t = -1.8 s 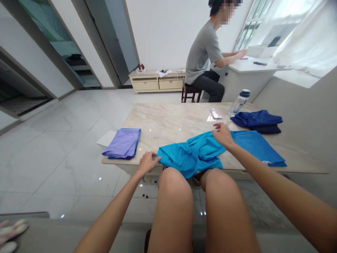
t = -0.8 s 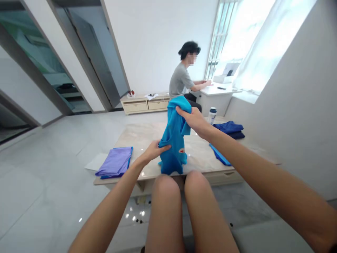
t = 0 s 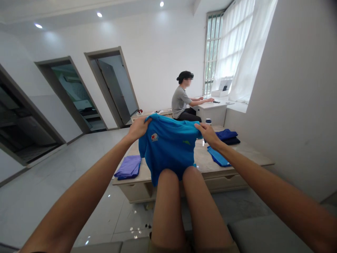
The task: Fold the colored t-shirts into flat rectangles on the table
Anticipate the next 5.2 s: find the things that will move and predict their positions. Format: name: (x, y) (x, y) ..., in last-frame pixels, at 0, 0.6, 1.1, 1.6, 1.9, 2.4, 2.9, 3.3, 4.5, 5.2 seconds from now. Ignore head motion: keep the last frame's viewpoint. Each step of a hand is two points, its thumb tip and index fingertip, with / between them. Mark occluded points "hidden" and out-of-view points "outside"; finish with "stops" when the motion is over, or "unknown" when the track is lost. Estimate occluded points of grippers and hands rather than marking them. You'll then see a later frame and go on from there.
turquoise t-shirt with white print: (170, 144) (165, 145) (173, 144) (173, 150) (175, 166) (176, 167) (178, 164) (178, 161) (177, 166) (178, 168)
left hand: (151, 117)/(150, 123) (137, 122)/(139, 123) (129, 131)/(132, 130) (126, 139)/(124, 143) (132, 159)/(133, 159) (162, 166)/(160, 162) (161, 151)/(158, 148) (164, 152)/(161, 148) (165, 168)/(165, 169) (153, 165)/(153, 167)
right hand: (195, 120)/(196, 129) (192, 130)/(191, 131) (216, 119)/(207, 116) (223, 127)/(220, 125) (216, 151)/(215, 152) (191, 163)/(191, 159) (187, 148)/(190, 144) (188, 150)/(189, 145) (205, 151)/(208, 152) (204, 145)/(207, 144)

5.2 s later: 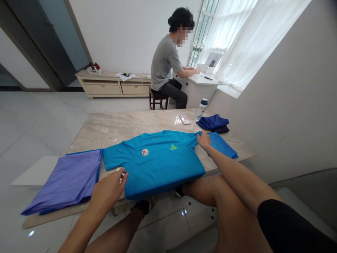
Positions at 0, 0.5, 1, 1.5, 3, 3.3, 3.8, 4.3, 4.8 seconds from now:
turquoise t-shirt with white print: (161, 162) (160, 163) (162, 161) (165, 160) (163, 161) (162, 161) (163, 162) (161, 144) (164, 157)
left hand: (126, 174)/(126, 174) (112, 164)/(112, 163) (117, 158)/(109, 161) (130, 145)/(127, 145) (148, 160)/(146, 151) (135, 147)/(132, 143) (137, 137)/(131, 136) (127, 115)/(124, 114) (127, 166)/(126, 166)
right hand: (198, 134)/(200, 132) (177, 135)/(177, 137) (183, 141)/(181, 142) (186, 143)/(184, 145) (174, 155)/(172, 153) (177, 139)/(176, 137) (172, 130)/(176, 128) unknown

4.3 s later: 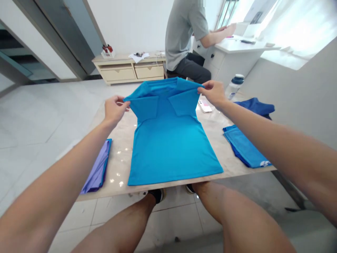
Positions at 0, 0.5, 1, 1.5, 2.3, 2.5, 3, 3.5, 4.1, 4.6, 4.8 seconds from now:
turquoise t-shirt with white print: (171, 137) (174, 155) (175, 156) (170, 155) (178, 161) (171, 160) (164, 161) stops
left hand: (130, 102)/(127, 101) (131, 163)/(130, 162) (149, 168)/(151, 168) (207, 160)/(201, 156) (220, 171)/(218, 172) (195, 165)/(194, 164) (157, 171)/(154, 167) (144, 173)/(143, 169) (138, 173)/(139, 169) (137, 175)/(139, 174) (140, 173)/(139, 170)

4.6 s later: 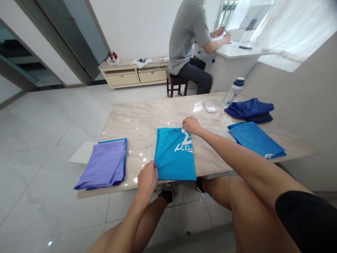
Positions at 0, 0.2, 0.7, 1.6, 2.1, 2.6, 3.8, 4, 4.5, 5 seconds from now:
left hand: (154, 168)/(155, 168) (157, 167)/(155, 164) (153, 168)/(152, 165) (161, 144)/(155, 149) (167, 141)/(160, 148) (170, 147)/(161, 154) (153, 154)/(154, 151) (159, 163)/(158, 160) (180, 175)/(177, 158) (180, 178)/(177, 159)
right hand: (182, 127)/(182, 126) (166, 131)/(167, 129) (174, 127)/(175, 126) (183, 147)/(190, 150) (186, 144)/(191, 145) (190, 145)/(195, 147) (180, 141)/(180, 133) (180, 146)/(177, 137) (165, 146)/(159, 139) (161, 128)/(158, 123)

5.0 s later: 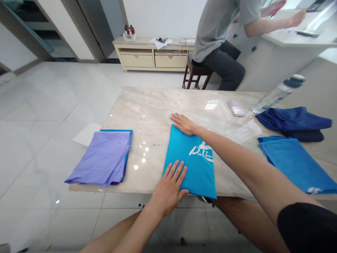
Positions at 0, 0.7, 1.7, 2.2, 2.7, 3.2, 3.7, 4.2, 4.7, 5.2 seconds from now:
turquoise t-shirt with white print: (191, 162) (190, 160) (195, 162) (200, 149) (198, 164) (182, 165) (183, 164) (181, 164) stops
left hand: (189, 191)/(189, 167) (184, 189)/(182, 173) (190, 149)/(180, 150) (177, 144)/(167, 133) (166, 161)/(148, 162) (161, 148)/(156, 150) (167, 167)/(159, 173) (159, 161)/(156, 162) (175, 172)/(177, 156) (165, 179)/(165, 174)
right hand: (173, 124)/(170, 117) (211, 178)/(206, 174) (205, 152)/(207, 153) (238, 140)/(229, 142) (249, 140)/(237, 141) (200, 147)/(205, 144) (197, 170)/(208, 168) (203, 182)/(209, 177) (186, 178)/(181, 159) (197, 180)/(192, 165)

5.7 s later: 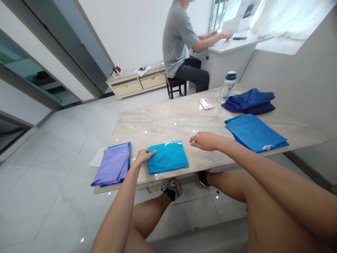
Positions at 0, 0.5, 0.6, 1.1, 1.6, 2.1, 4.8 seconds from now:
turquoise t-shirt with white print: (167, 157) (164, 158) (157, 159) (92, 159) (102, 163) (108, 166) (108, 166)
two-tone blue t-shirt: (255, 133) (255, 133) (255, 133) (255, 133) (255, 133) hidden (257, 100)
left hand: (157, 151)/(151, 153) (156, 147)/(149, 147) (148, 148)/(140, 148) (77, 149)/(71, 154) unknown
right hand: (191, 143)/(191, 143) (191, 149)/(188, 147) (191, 150)/(188, 148) (190, 154)/(187, 153) (177, 164)/(176, 161) (181, 185)/(176, 177) (319, 27)/(306, 48)

